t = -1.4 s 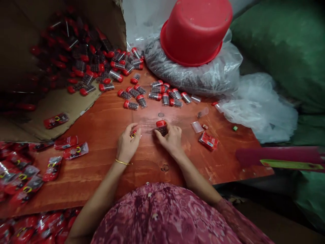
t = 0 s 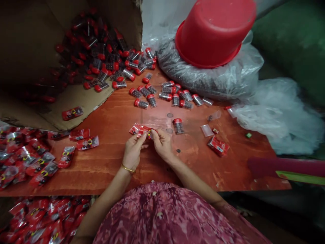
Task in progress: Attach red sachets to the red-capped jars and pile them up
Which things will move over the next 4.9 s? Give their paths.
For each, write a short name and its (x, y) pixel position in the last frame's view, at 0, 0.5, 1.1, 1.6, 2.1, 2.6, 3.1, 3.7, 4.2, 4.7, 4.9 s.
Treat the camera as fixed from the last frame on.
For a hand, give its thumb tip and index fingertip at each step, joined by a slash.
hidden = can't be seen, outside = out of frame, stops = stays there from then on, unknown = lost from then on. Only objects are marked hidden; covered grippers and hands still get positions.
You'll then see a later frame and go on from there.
red-capped jar: (178, 126) (180, 124) (166, 143) (159, 143) (151, 136) (150, 130) (144, 128) hidden hidden hidden hidden
red sachet: (147, 132) (145, 130) (147, 132) (150, 135) (144, 131) (145, 126) (141, 126) (72, 164) (76, 165) stops
red-capped jar: (165, 96) (165, 96) (165, 96) (165, 96) (165, 96) (165, 96) (165, 96) (163, 98) (162, 113) stops
left hand: (148, 133)/(149, 133) (146, 128)/(145, 131) (149, 129)/(148, 133) (151, 132)/(149, 134) (152, 132)/(150, 132) (153, 128)/(153, 130) (149, 126)/(154, 133) (69, 167)/(87, 153) (139, 134)/(140, 130) (140, 134)/(139, 127) (143, 133)/(146, 134)
right hand: (153, 131)/(153, 140) (175, 125)/(182, 123) (171, 144)/(166, 147) (163, 142)/(159, 144) (157, 137)/(158, 139) (155, 133)/(156, 133) (149, 132)/(154, 135) (160, 97)/(162, 92) (163, 122)/(163, 114) (144, 129)/(144, 136) (147, 130)/(149, 140)

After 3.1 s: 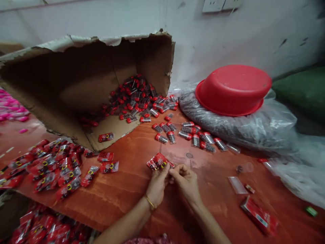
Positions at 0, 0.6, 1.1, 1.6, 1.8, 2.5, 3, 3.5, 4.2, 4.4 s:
red sachet: (161, 161) (98, 183) (105, 189) stops
red-capped jar: hidden hidden (182, 161) (185, 162) (185, 162) (186, 175) (182, 188) (180, 186) (176, 180) (175, 177)
red sachet: hidden hidden hidden (158, 162) (161, 165) (160, 166) (165, 170) (168, 169) (164, 168) (167, 165)
red-capped jar: (185, 135) (183, 136) (182, 151) stops
left hand: (170, 164)/(172, 172) (90, 185)/(107, 175) (157, 168)/(157, 163) (159, 170)/(158, 161) (163, 169)/(164, 170) (163, 164)/(160, 168) (169, 170)/(166, 172) (174, 175)/(171, 175) (176, 177)/(174, 176) (177, 172)/(176, 173)
right hand: (168, 170)/(172, 174) (180, 134)/(183, 129) (182, 161)/(183, 152) (163, 165)/(162, 172) (166, 166)/(166, 178) (185, 180)/(186, 173) (190, 190)/(182, 187) (186, 185)/(179, 185) (181, 180)/(176, 177) (181, 179)/(178, 176)

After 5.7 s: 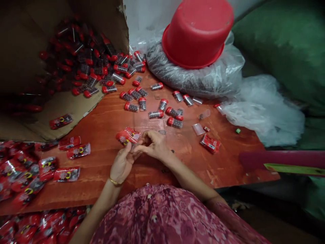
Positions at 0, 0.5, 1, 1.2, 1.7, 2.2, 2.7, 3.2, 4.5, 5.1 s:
red sachet: (132, 136) (59, 160) stops
red-capped jar: (175, 123) (163, 127) (163, 128) (163, 128) (163, 128) (163, 128) (165, 130) (158, 145) (145, 138) (146, 135)
red sachet: hidden hidden (133, 132) (134, 129) (147, 122) (141, 133) (142, 133) (145, 137) (138, 130) (135, 131)
stack of flat red sachets: (122, 138) (122, 138) (122, 138) (122, 138) (138, 132) (127, 127) stops
left hand: (128, 140)/(133, 142) (133, 137)/(130, 133) (132, 135)/(133, 130) (134, 133)/(130, 125) (137, 132)/(133, 123) (143, 131)/(143, 132) (142, 129)/(141, 134) (144, 133)/(144, 137) (143, 131)/(150, 132) (144, 134)/(147, 133)
right hand: (138, 143)/(145, 138) (159, 131)/(162, 123) (141, 136)/(142, 135) (139, 130)/(140, 138) (152, 122)/(153, 132) (147, 133)/(144, 140) (166, 133)/(168, 129) (165, 143)/(164, 139) (151, 137)/(151, 134) (148, 140)/(151, 134)

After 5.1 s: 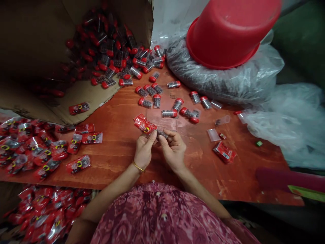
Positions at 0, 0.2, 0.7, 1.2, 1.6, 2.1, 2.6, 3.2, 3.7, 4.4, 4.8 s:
red sachet: (148, 127) (144, 126) (150, 123) (153, 124) (157, 127) (112, 134) hidden hidden hidden hidden hidden
red-capped jar: (170, 113) (170, 113) (170, 113) (170, 113) (170, 113) (170, 113) (168, 124) (174, 123) (174, 124) (175, 126) (170, 145)
red sachet: hidden hidden hidden hidden hidden hidden hidden (152, 124) (149, 132) (150, 128) (155, 133)
left hand: (158, 131)/(160, 131) (155, 128)/(158, 127) (159, 129)/(162, 126) (159, 128)/(163, 128) (163, 133)/(168, 137) (115, 135)/(125, 133) (155, 136)/(153, 131) (153, 130)/(152, 122) (155, 131)/(154, 133) (150, 126)/(149, 130) (155, 129)/(154, 132)
right hand: (160, 137)/(163, 133) (158, 139)/(161, 135) (162, 136)/(162, 134) (164, 137)/(162, 133) (163, 137)/(163, 139) (157, 125)/(158, 122) (165, 129)/(167, 122) (159, 128)/(156, 131) (165, 129)/(164, 135) (176, 129)/(177, 124) (174, 146)/(169, 147)

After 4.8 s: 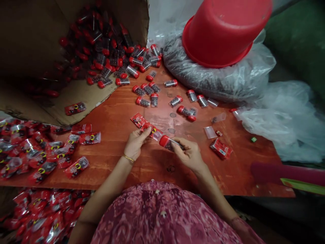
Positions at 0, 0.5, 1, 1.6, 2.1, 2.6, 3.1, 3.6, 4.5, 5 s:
red-capped jar: (169, 143) (165, 143) (160, 139) (160, 136) hidden hidden hidden hidden hidden hidden
red-capped jar: (183, 111) (183, 111) (183, 111) (183, 111) (183, 111) (176, 113) (169, 126) (171, 125) (171, 131) (161, 144)
red sachet: hidden hidden hidden hidden hidden hidden hidden (151, 127) (146, 130) (147, 133)
left hand: (153, 128)/(152, 130) (160, 135)/(157, 132) (158, 134)/(158, 136) (160, 133)/(159, 132) (158, 132)/(158, 132) (83, 133)/(101, 126) (146, 127)/(147, 125) (150, 129)/(153, 132) (147, 127)/(144, 130) (150, 129)/(149, 131)
right hand: (172, 144)/(167, 146) (168, 141)/(164, 143) (163, 137)/(163, 138) (161, 140)/(163, 136) (155, 138)/(161, 140) (176, 116)/(176, 110) (165, 128)/(164, 124) (158, 129)/(158, 137) (171, 133)/(172, 131) (161, 145)/(161, 144)

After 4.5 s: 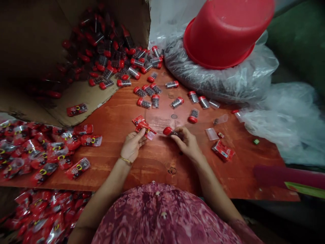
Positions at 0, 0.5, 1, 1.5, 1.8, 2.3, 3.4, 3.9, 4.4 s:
red-capped jar: (172, 132) (162, 145) (162, 146) (161, 142) (159, 139) hidden hidden hidden hidden
red sachet: (147, 131) (148, 135) (149, 137) (150, 134) (149, 130) (145, 129) (88, 147) stops
red-capped jar: (193, 116) (193, 116) (193, 116) (193, 116) (193, 116) (193, 116) (193, 116) (193, 116) (175, 126)
red sachet: hidden hidden hidden hidden hidden hidden (148, 126) (154, 131) (149, 130)
left hand: (148, 128)/(145, 132) (151, 130)/(150, 133) (150, 129)/(149, 134) (157, 135)/(154, 135) (157, 133)/(156, 134) (153, 133)/(155, 137) (145, 127)/(146, 123) (156, 130)/(155, 131) (148, 127)/(147, 129)
right hand: (172, 135)/(173, 133) (162, 146)/(162, 145) (162, 147)/(162, 146) (160, 143)/(159, 140) (157, 140)/(158, 137) (151, 139)/(156, 143) (152, 129)/(152, 125) (159, 129)/(159, 137) (178, 125)/(169, 119)

